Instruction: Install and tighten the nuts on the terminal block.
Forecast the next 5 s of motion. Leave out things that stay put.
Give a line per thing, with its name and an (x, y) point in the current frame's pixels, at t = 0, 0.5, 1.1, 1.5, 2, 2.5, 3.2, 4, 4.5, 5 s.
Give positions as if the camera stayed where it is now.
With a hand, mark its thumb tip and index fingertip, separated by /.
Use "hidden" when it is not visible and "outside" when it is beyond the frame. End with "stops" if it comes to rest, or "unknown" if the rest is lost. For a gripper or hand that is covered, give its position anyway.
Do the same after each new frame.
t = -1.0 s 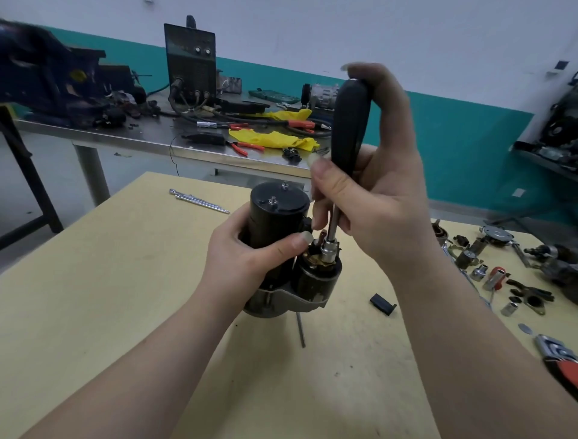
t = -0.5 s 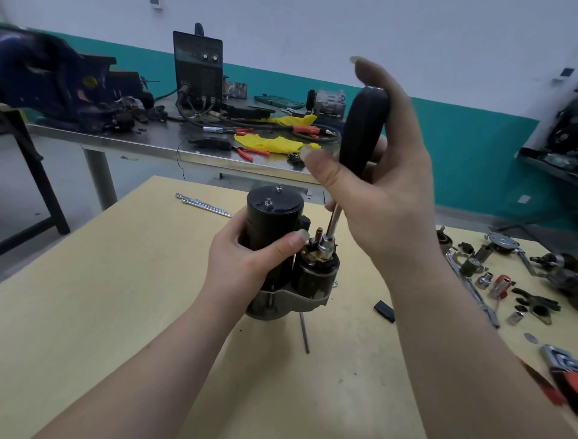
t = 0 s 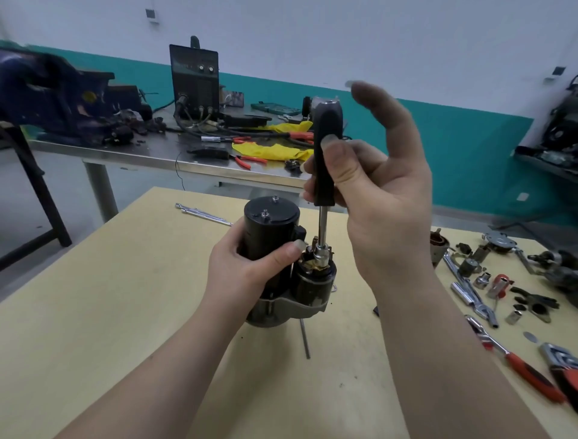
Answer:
black and silver starter motor: (279, 270) (282, 271) (291, 275) (290, 271) (286, 269) (279, 268) (280, 267) (249, 302) (243, 327) (298, 311)
black-handled socket driver: (325, 186) (336, 186) (354, 197) (365, 190) (346, 190) (334, 183) (375, 323) (382, 328) (382, 328) hidden
left hand: (293, 239)/(276, 215) (300, 241)/(282, 219) (314, 255)/(301, 230) (316, 253)/(292, 224) (306, 242)/(292, 220) (294, 237)/(278, 219) (291, 221)/(278, 220) (251, 223)/(249, 254) (254, 266)/(227, 299) (290, 243)/(264, 274)
right hand: (326, 148)/(347, 97) (337, 141)/(326, 136) (323, 129)/(314, 163) (349, 116)/(360, 154) (317, 107)/(335, 154) (303, 96)/(331, 135) (348, 318)/(340, 285) (275, 274)/(279, 271) (280, 293)/(283, 318) (338, 266)/(346, 285)

